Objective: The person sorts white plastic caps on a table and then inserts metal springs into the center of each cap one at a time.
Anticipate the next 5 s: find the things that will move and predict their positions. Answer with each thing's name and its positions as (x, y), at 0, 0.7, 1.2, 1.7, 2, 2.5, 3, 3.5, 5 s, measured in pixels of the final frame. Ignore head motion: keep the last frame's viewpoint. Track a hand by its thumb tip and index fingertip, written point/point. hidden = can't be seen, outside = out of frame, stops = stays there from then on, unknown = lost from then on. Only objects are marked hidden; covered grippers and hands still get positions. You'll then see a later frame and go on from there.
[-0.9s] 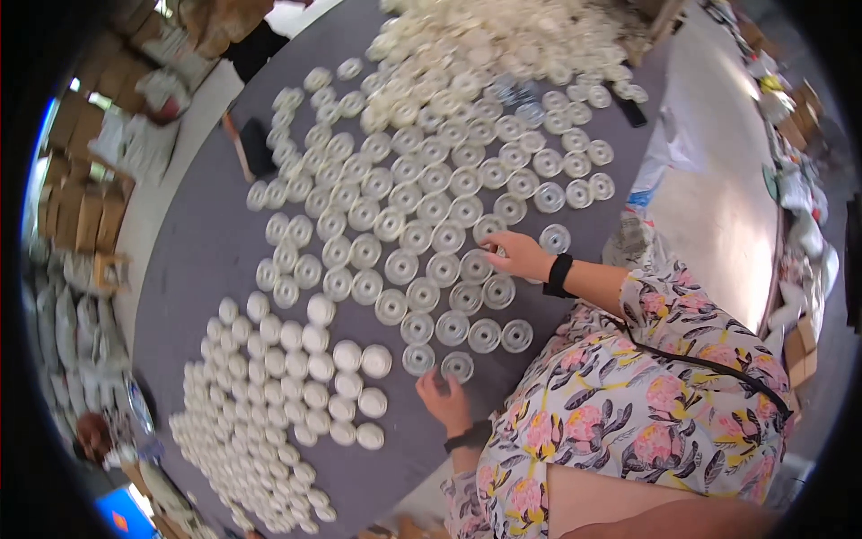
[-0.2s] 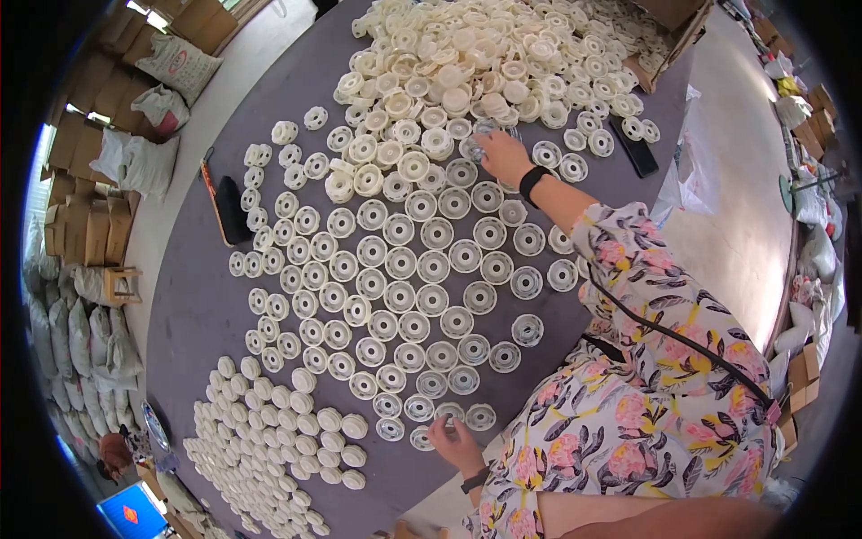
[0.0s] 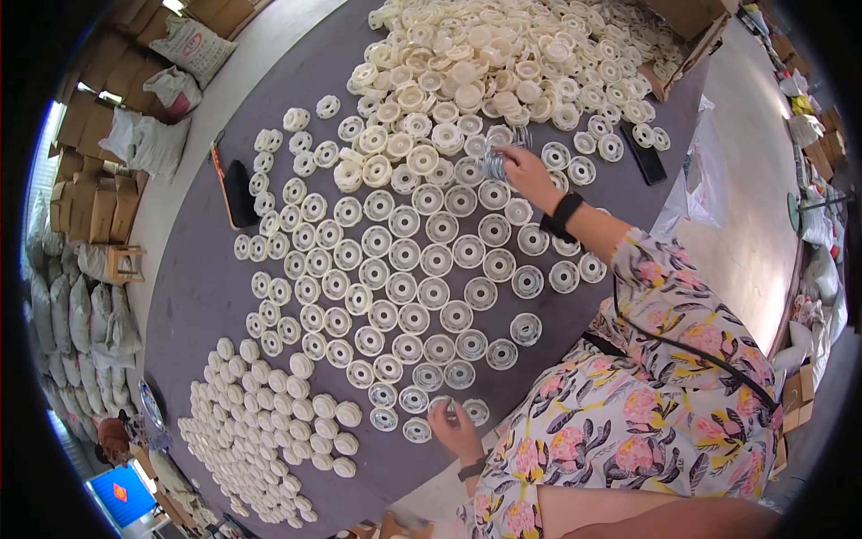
bunch of metal springs: (496, 163) (427, 460) (392, 493) (385, 512) (401, 500) (403, 524) (440, 427) (412, 459) (433, 459)
metal coil spring: hidden hidden (418, 448) (426, 453) (421, 441) (423, 416) (354, 365) stops
left hand: (458, 406)/(449, 400) (424, 452)/(411, 436) (387, 481)/(401, 478) (397, 480)/(414, 491) (395, 484)/(409, 486) (403, 444)/(411, 444) (369, 394)/(347, 388) (416, 451)/(405, 435) (392, 415)/(375, 410)
right hand: (506, 168)/(493, 157) (425, 431)/(419, 440) (394, 468)/(394, 464) (387, 492)/(384, 486) (398, 480)/(396, 475) (404, 509)/(398, 507) (440, 403)/(437, 398) (410, 441)/(410, 432) (433, 451)/(429, 427)

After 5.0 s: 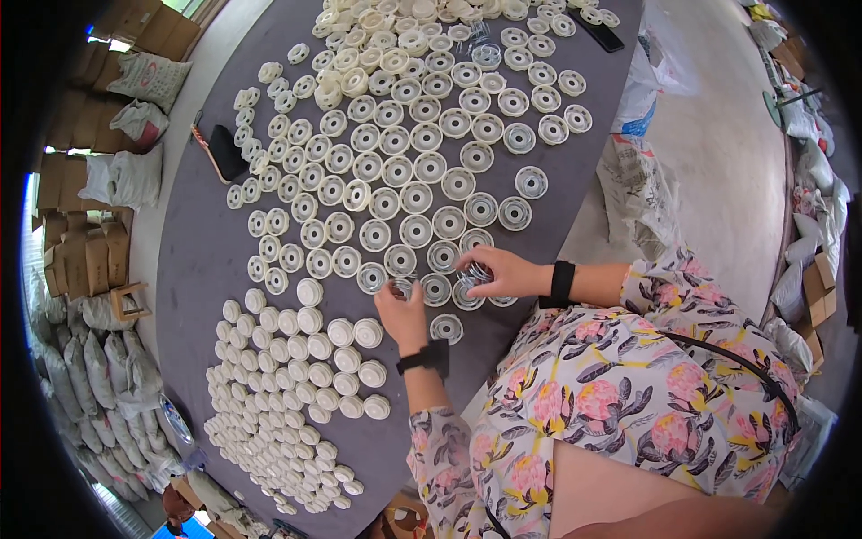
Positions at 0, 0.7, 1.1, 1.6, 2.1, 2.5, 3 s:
bunch of metal springs: (474, 274) (469, 278) (452, 322) (430, 279) (473, 241) (460, 257) (445, 330)
metal coil spring: hidden hidden (454, 327) (460, 333) (343, 262) stops
left hand: (416, 282)/(395, 285) (475, 301)/(448, 275) (443, 338)/(458, 334) (446, 343)/(459, 345) (347, 258)/(325, 264) (461, 270)/(437, 244) (450, 341)/(426, 322)
right hand: (474, 295)/(462, 266) (462, 281)/(457, 278) (439, 333)/(437, 320) (425, 271)/(423, 268) (469, 234)/(471, 242) (451, 246)/(454, 249) (451, 323)/(443, 315)

